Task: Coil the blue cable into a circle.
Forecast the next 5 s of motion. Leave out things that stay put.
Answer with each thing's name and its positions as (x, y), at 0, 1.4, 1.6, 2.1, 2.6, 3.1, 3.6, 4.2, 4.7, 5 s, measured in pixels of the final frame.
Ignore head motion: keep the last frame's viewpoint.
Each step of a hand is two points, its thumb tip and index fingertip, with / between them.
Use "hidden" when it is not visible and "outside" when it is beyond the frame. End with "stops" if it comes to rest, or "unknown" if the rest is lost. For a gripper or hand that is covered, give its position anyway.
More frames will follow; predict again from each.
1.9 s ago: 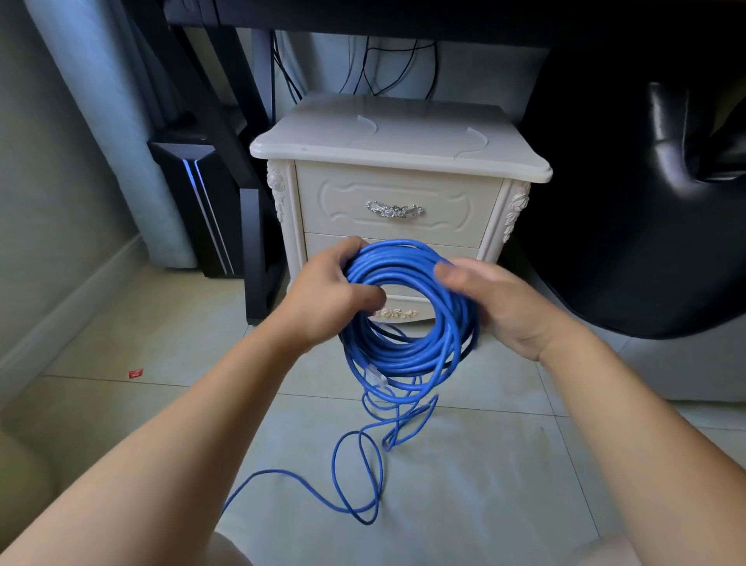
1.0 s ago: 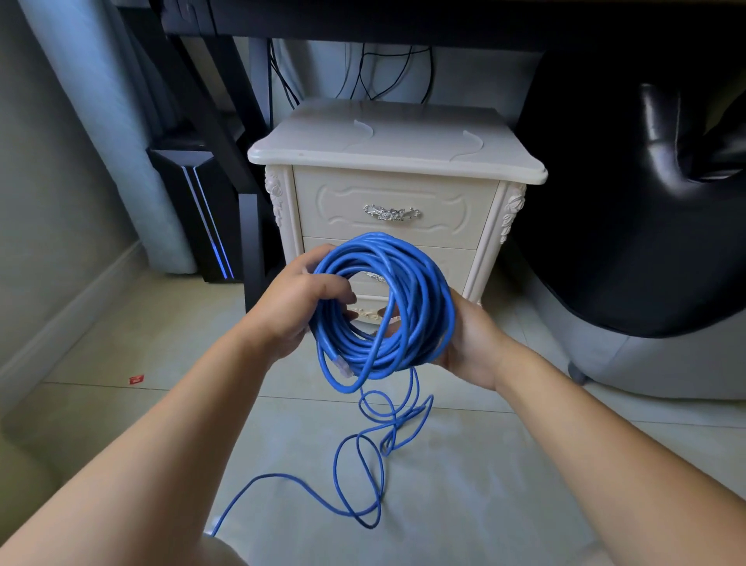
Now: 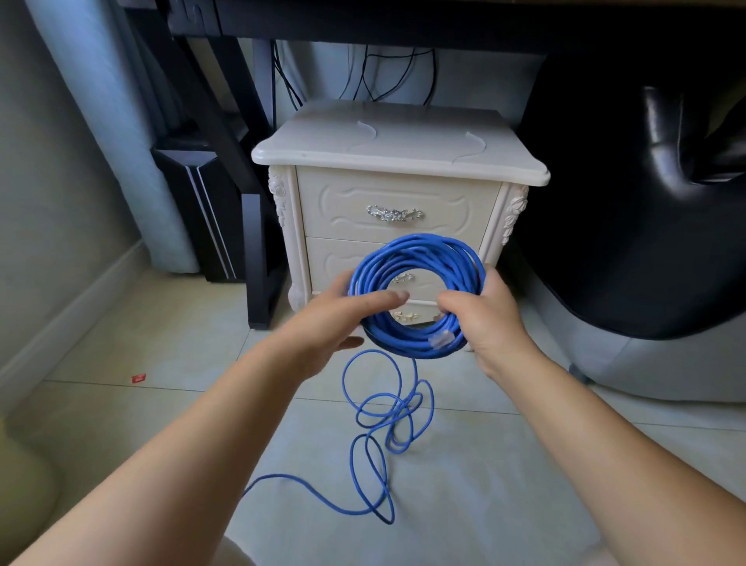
blue network cable: (417, 302) (386, 316) (380, 312) (388, 301) (420, 313) (416, 351) (412, 349) (400, 299) (425, 319) (412, 349)
left hand: (411, 301)/(387, 280) (367, 288)/(367, 269) (356, 279)/(356, 256) (366, 279)/(363, 263) (420, 318)/(395, 272) (431, 350)/(425, 246) (401, 320)/(399, 308) (371, 285)/(366, 278) (415, 343)/(401, 265) (406, 342)/(418, 242)
right hand: (439, 304)/(448, 281) (446, 239)/(417, 286) (424, 277)/(399, 275) (388, 307)/(411, 280) (443, 306)/(449, 291) (427, 325)/(418, 297) (405, 331)/(413, 279) (404, 305)/(425, 269) (444, 316)/(449, 288) (420, 331)/(413, 299)

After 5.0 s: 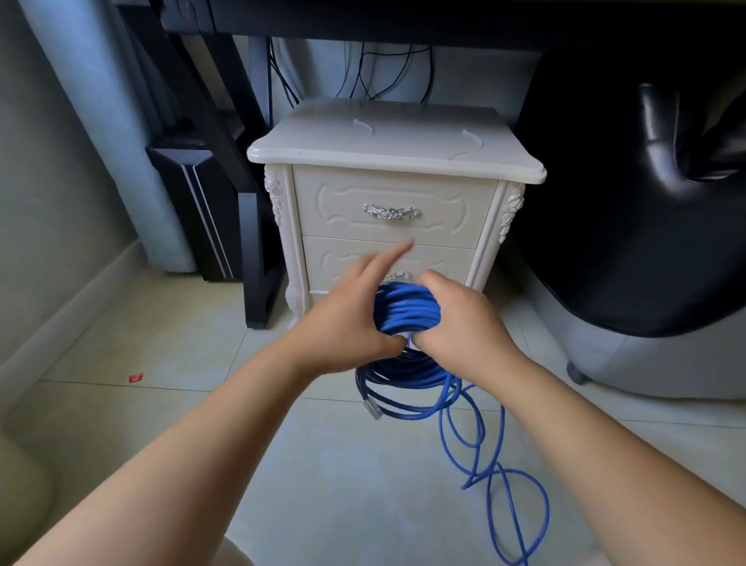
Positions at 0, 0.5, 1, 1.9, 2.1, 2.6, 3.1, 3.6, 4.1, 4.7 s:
blue network cable: (408, 348) (401, 336) (383, 282) (399, 330) (397, 327) (379, 286) (401, 283) (408, 318) (400, 329) (382, 301)
left hand: (402, 341)/(413, 240) (374, 312)/(373, 288) (358, 283)/(348, 259) (394, 309)/(390, 250) (383, 289)/(375, 283) (354, 266)/(346, 260) (385, 267)/(373, 259) (417, 304)/(388, 214) (375, 310)/(381, 281) (350, 296)/(343, 288)
right hand: (415, 329)/(408, 298) (393, 318)/(401, 277) (409, 300)/(410, 247) (409, 312)/(403, 265) (400, 306)/(400, 256) (403, 276)/(406, 257) (411, 288)/(423, 265) (426, 301)/(425, 271) (399, 291)/(399, 263) (385, 326)/(430, 242)

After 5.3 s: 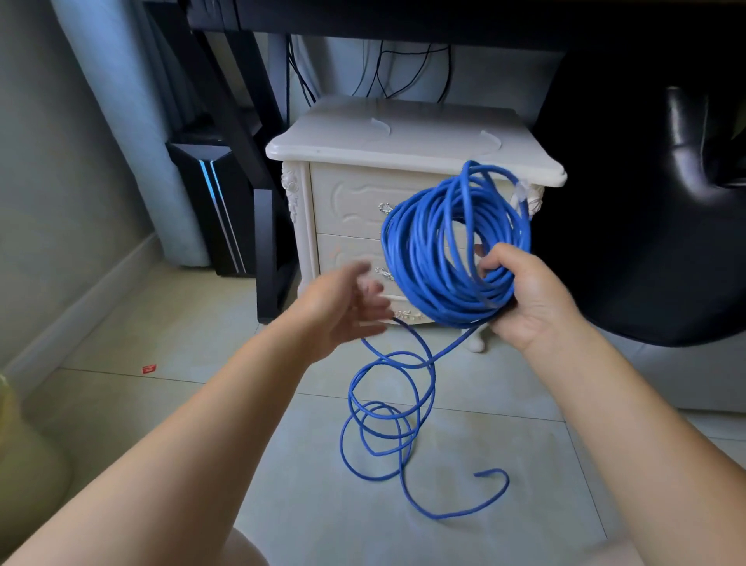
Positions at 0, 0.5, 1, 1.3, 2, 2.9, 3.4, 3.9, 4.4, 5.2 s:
blue network cable: (455, 257) (469, 247) (446, 302) (435, 323) (415, 329) (423, 278) (424, 316) (417, 333) (401, 296) (427, 293)
left hand: (380, 278)/(392, 301) (410, 325)/(408, 314) (374, 262)/(398, 268) (375, 229)/(378, 240) (408, 305)/(406, 273) (403, 275)/(392, 273) (430, 315)/(430, 243) (411, 312)/(416, 264) (373, 279)/(367, 272) (426, 299)/(393, 259)
right hand: (477, 263)/(475, 249) (489, 256)/(482, 239) (476, 301)/(468, 288) (458, 316)/(460, 298) (415, 318)/(423, 280) (440, 290)/(451, 269) (436, 303)/(437, 271) (418, 313)/(407, 269) (432, 256)/(433, 240) (446, 299)/(459, 266)

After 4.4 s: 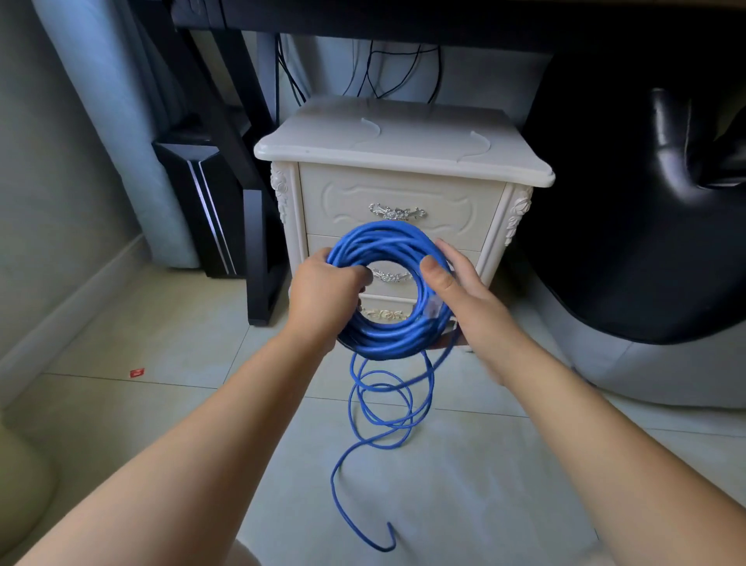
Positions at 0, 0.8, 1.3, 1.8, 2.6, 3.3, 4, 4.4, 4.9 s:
blue network cable: (390, 298) (417, 294) (406, 345) (401, 330) (417, 296) (415, 344) (389, 294) (398, 278) (414, 299)
left hand: (363, 280)/(356, 274) (415, 300)/(383, 260) (407, 336)/(417, 248) (383, 307)/(377, 283) (412, 291)/(394, 285) (397, 327)/(386, 302) (363, 297)/(350, 279) (375, 292)/(363, 275) (404, 279)/(370, 229)
right hand: (420, 257)/(422, 241) (436, 300)/(448, 267) (422, 319)/(408, 279) (409, 321)/(413, 256) (438, 306)/(446, 275) (420, 325)/(407, 283) (424, 279)/(420, 247) (416, 288)/(416, 280) (442, 303)/(446, 283)

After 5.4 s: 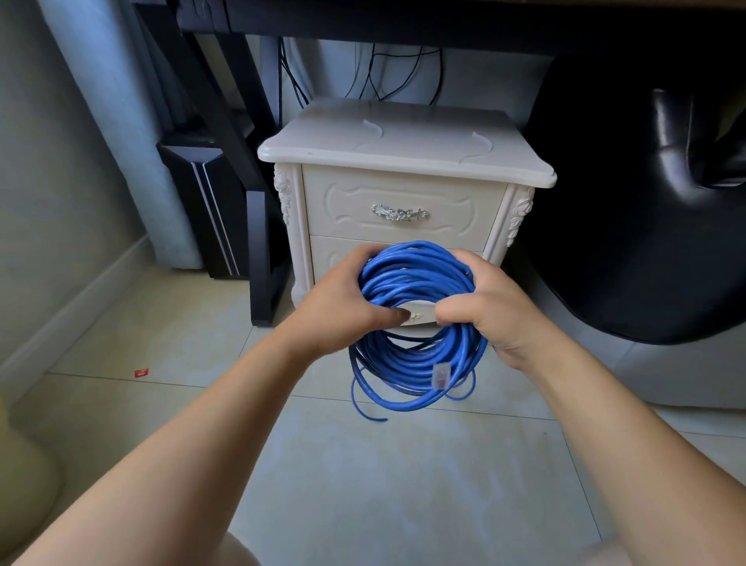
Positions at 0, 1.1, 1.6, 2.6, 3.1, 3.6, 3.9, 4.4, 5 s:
blue network cable: (416, 323) (395, 289) (430, 298) (401, 311) (392, 293) (420, 314) (414, 334) (414, 332) (382, 289)
left hand: (400, 312)/(397, 260) (372, 286)/(362, 274) (421, 296)/(385, 249) (379, 289)/(374, 261) (369, 281)/(355, 273) (411, 293)/(376, 227) (406, 329)/(410, 251) (390, 307)/(389, 288) (359, 289)/(350, 277)
right hand: (433, 317)/(418, 278) (403, 293)/(420, 269) (450, 301)/(459, 272) (406, 309)/(421, 263) (399, 305)/(423, 265) (434, 308)/(436, 262) (427, 321)/(411, 268) (407, 308)/(413, 251) (393, 299)/(429, 254)

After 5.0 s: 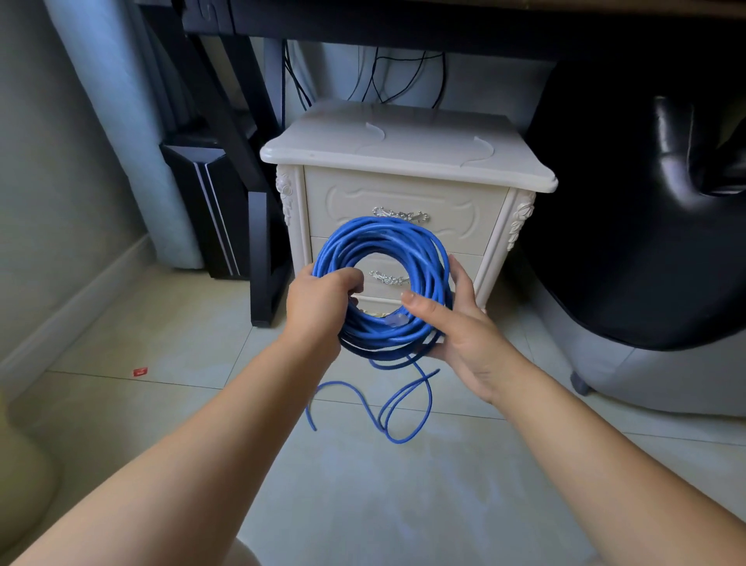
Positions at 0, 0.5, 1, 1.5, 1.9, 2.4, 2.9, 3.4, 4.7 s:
blue network cable: (382, 292) (412, 295) (408, 326) (400, 323) (377, 305) (396, 302) (425, 312) (418, 352) (417, 306)
left hand: (359, 291)/(350, 279) (398, 293)/(393, 291) (406, 323)/(397, 243) (373, 308)/(365, 295) (350, 306)/(340, 295) (374, 303)/(366, 288) (417, 313)/(383, 237) (415, 352)/(419, 283) (401, 316)/(402, 278)
right hand: (393, 302)/(430, 257) (434, 303)/(440, 287) (428, 318)/(424, 281) (414, 285)/(423, 249) (401, 323)/(433, 249) (412, 311)/(423, 287) (445, 305)/(454, 269) (424, 349)/(410, 290) (438, 308)/(447, 294)

